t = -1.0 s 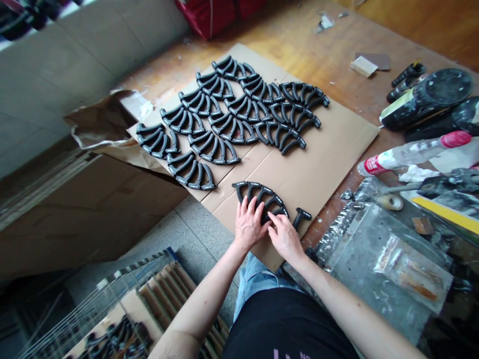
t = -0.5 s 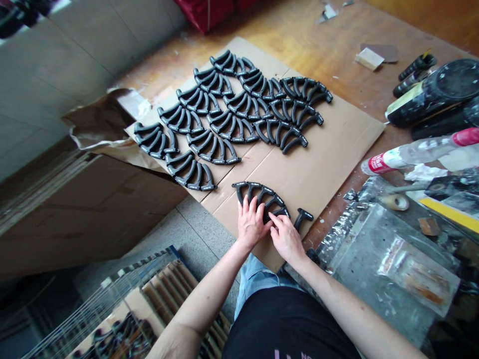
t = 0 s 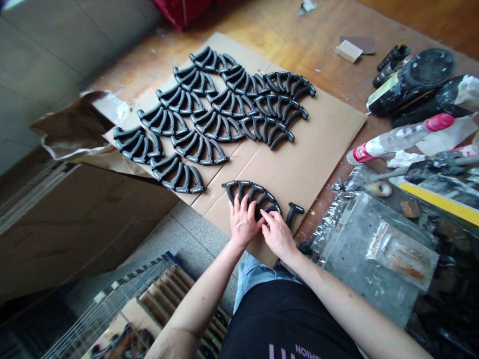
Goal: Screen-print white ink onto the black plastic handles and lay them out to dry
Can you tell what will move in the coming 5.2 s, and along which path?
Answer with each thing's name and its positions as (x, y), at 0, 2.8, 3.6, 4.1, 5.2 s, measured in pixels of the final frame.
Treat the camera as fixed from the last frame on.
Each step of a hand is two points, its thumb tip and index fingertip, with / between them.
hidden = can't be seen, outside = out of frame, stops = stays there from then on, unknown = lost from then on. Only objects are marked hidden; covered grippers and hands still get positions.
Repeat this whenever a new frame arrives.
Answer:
fan-shaped bunch of black handles: (252, 196) (250, 154) stops
hinged printing screen with yellow edge: (443, 194) (443, 194) (443, 194) outside (420, 303)
black plastic handle: hidden outside (412, 262) (426, 269) (426, 269)
left hand: (262, 215)/(255, 202) (282, 226)/(265, 209) (312, 222)/(299, 204) outside (376, 272)/(356, 240)
right hand: (266, 225)/(260, 210) outside (394, 262)/(405, 244) (409, 291)/(410, 276) (449, 288)/(432, 283)

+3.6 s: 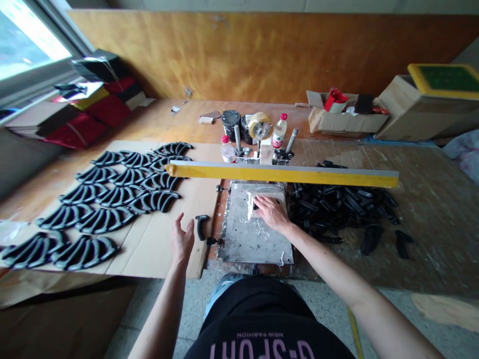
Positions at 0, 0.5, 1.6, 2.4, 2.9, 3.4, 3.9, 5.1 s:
hinged printing screen with yellow edge: (277, 173) (277, 185) (262, 223) (279, 167) (274, 171) stops
small wooden squeegee: (266, 154) (266, 154) (259, 201) (266, 152) stops
black plastic handle: (258, 204) (263, 203) (263, 203) (263, 203) (226, 226) hidden hidden hidden
black plastic handle: hidden hidden hidden hidden hidden (304, 191) (264, 205) (265, 205)
left hand: (192, 218)/(184, 212) (204, 177)/(217, 175) (230, 221)/(227, 212) (205, 168)/(218, 167) (224, 222)/(229, 230) unknown
right hand: (255, 211)/(252, 197) (263, 221)/(260, 212) (266, 205)/(260, 208) (284, 191)/(285, 185) (257, 223)/(256, 223) (306, 198)/(302, 183) (270, 208)/(268, 205) (262, 228)/(257, 228)

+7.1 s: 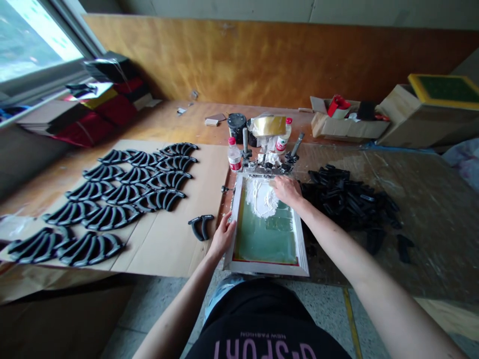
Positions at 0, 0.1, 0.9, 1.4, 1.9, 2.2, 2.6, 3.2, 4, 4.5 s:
hinged printing screen with yellow edge: (266, 223) (266, 222) (269, 223) (290, 179) (288, 172) (288, 172) (288, 172) (276, 215) (266, 222) (267, 224)
small wooden squeegee: (274, 184) (270, 190) (270, 180) (279, 158) (279, 158) (279, 158) (279, 158) (279, 158) (269, 204) (269, 177)
black plastic handle: hidden hidden hidden (270, 204) (192, 227) (191, 228) (189, 229) stops
black plastic handle: hidden hidden hidden hidden hidden (311, 211) (270, 206) hidden hidden hidden
left hand: (236, 221)/(233, 213) (235, 221)/(233, 213) (231, 217)/(230, 210) (223, 177)/(237, 176) (200, 230)/(206, 239) unknown
right hand: (274, 187)/(273, 185) (274, 192)/(272, 191) (269, 189)/(265, 179) (281, 205)/(280, 197) (295, 219)/(292, 213) (312, 217)/(317, 206) (275, 211)/(268, 206) (302, 195)/(301, 192) (274, 208)/(270, 211) (270, 183)/(266, 169)

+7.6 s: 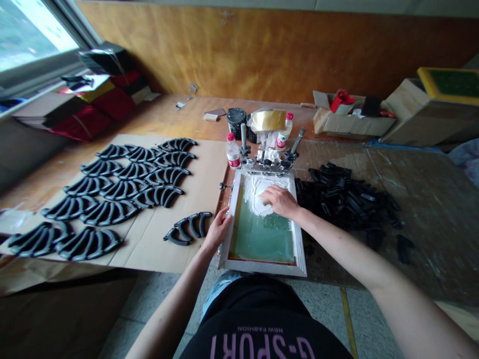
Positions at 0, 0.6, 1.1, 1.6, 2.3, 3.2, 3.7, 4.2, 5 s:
hinged printing screen with yellow edge: (263, 221) (271, 214) (280, 175) (280, 175) (280, 175) (264, 221) (263, 221) (265, 224) (287, 173)
small wooden squeegee: (263, 199) (272, 157) (272, 157) (272, 157) (272, 157) (268, 173) (266, 204) (266, 175) (272, 153)
black plastic handle: hidden hidden (251, 208) (166, 249) (165, 243) stops
black plastic handle: hidden hidden hidden (305, 215) (264, 203) hidden hidden hidden (238, 224)
left hand: (232, 215)/(230, 209) (216, 191)/(228, 192) (247, 211)/(253, 216) (173, 248)/(181, 255) (211, 186)/(214, 192) (234, 221)/(229, 211) (232, 220)/(229, 212) (227, 215)/(228, 208) (236, 223)/(245, 228)
right hand: (270, 203)/(265, 205) (296, 168)/(295, 160) (258, 217)/(257, 214) (308, 217)/(302, 211) (260, 197)/(255, 192) (272, 180)/(270, 166) (271, 207)/(268, 209) (267, 183)/(263, 169) (252, 230)/(250, 226)

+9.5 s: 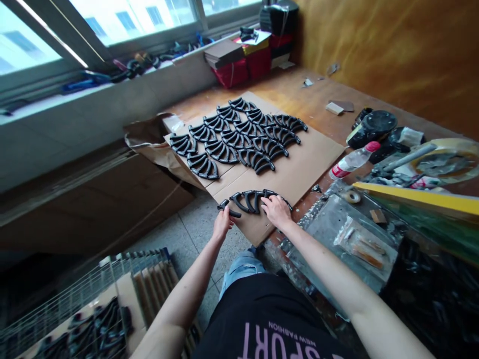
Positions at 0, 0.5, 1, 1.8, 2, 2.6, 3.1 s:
black plastic handle: (276, 204) (276, 204) (276, 204) (276, 204) (276, 204) (291, 214) hidden
black plastic handle: (266, 198) (265, 193) (261, 192) (247, 181) stops
black plastic handle: (256, 200) (255, 191) (252, 189) (242, 176) stops
black plastic handle: (248, 201) (246, 191) (244, 186) (240, 169) (239, 174) stops
black plastic handle: (239, 203) (236, 191) (236, 185) (233, 168) stops
black plastic handle: (228, 208) (228, 198) (227, 187) (225, 168) stops
black plastic handle: hidden hidden hidden hidden hidden (404, 289) (365, 243)
right hand: (263, 206)/(263, 201) (251, 201)/(254, 196) (252, 200)/(252, 195) (349, 237)/(344, 228) (412, 295)/(401, 286) (411, 297)/(404, 287) (367, 251)/(360, 243)

